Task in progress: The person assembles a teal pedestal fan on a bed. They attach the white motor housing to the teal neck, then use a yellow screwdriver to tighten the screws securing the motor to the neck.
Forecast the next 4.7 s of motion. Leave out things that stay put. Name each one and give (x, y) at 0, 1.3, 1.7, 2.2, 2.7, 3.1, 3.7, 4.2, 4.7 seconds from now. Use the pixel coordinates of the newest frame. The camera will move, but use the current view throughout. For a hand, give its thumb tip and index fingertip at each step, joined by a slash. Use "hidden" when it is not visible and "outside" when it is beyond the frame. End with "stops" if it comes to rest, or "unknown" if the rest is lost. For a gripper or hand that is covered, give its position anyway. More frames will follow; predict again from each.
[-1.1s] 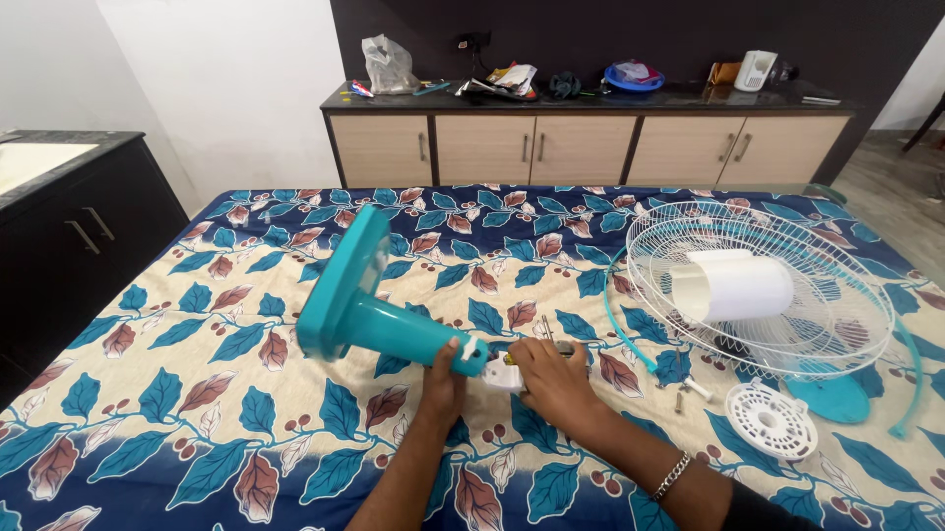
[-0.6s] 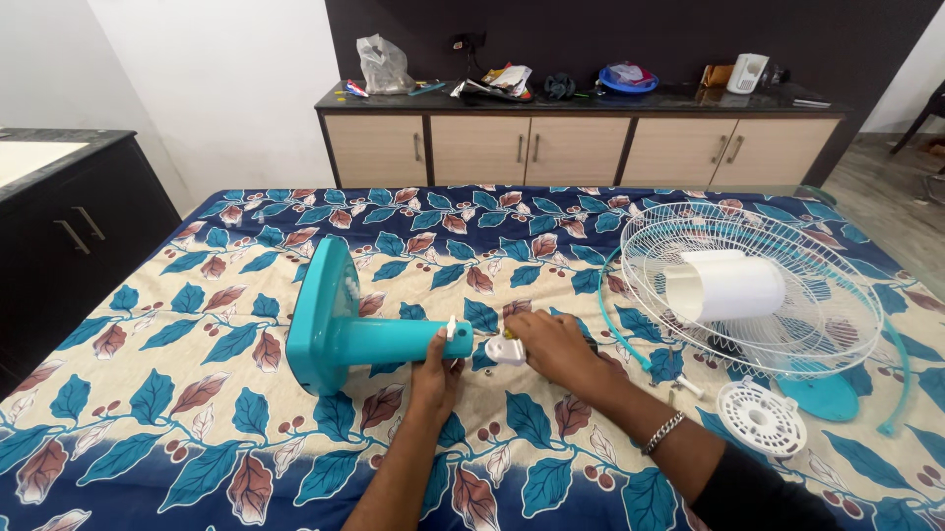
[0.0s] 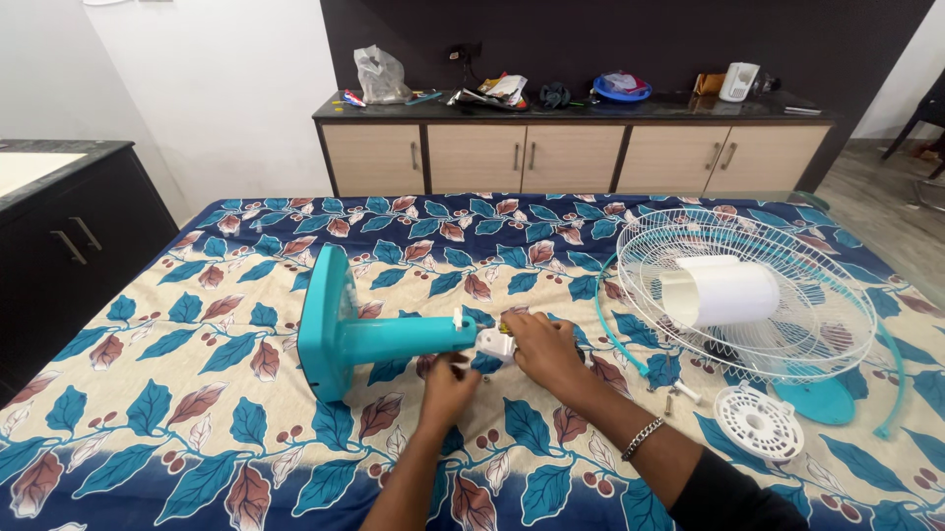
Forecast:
fan motor with white bracket: (511, 345) (546, 351) (508, 361) (528, 358) (538, 348) (529, 364) (529, 364) (527, 369) (533, 361)
yellow screwdriver: (505, 326) (500, 348) (521, 359) (566, 377) (605, 385) (686, 396) (655, 368) (562, 334) (502, 385)
left hand: (477, 371)/(466, 353) (492, 380)/(493, 373) (496, 382)/(494, 374) (525, 399)/(523, 378) (564, 393)/(575, 365) (492, 368)/(497, 338) (427, 404)/(446, 355) (439, 398)/(458, 345) (448, 400)/(462, 368)
right hand: (520, 347)/(504, 318) (515, 372)/(503, 340) (509, 370)/(514, 355) (544, 383)/(543, 376) (583, 389)/(577, 384) (684, 399)/(682, 394) (627, 375)/(638, 360) (532, 351)/(552, 321) (485, 391)/(494, 379)

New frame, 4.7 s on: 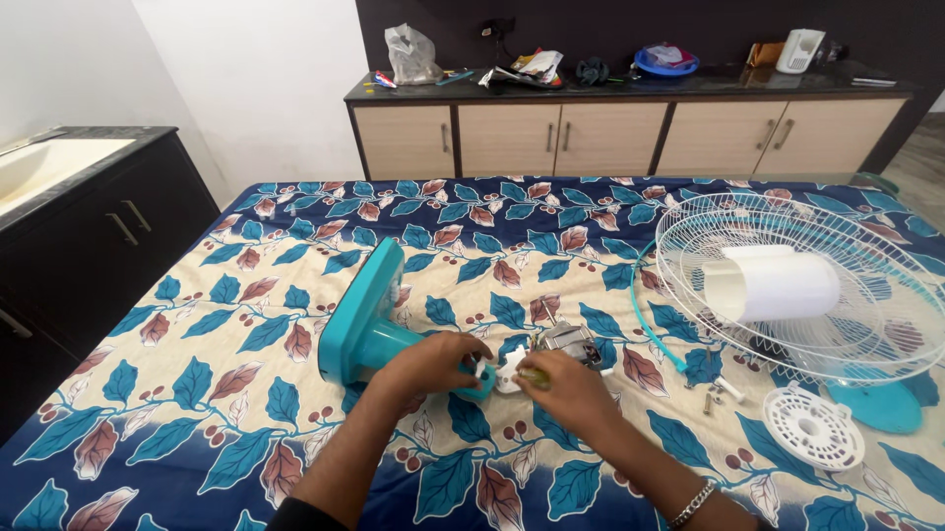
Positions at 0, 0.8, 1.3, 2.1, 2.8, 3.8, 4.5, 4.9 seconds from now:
yellow screwdriver: (532, 376) (498, 361) (496, 362) (509, 317) (505, 341) (505, 359) (505, 355) (502, 345)
left hand: (476, 389)/(490, 358) (479, 369)/(487, 341) (474, 368)/(490, 337) (456, 393)/(452, 339) stops
right hand: (514, 382)/(523, 370) (481, 381)/(496, 345) (478, 384)/(497, 350) (503, 326)/(505, 310) (512, 371)/(491, 304) (496, 380)/(508, 363) (501, 375)/(508, 354) (484, 368)/(497, 323)

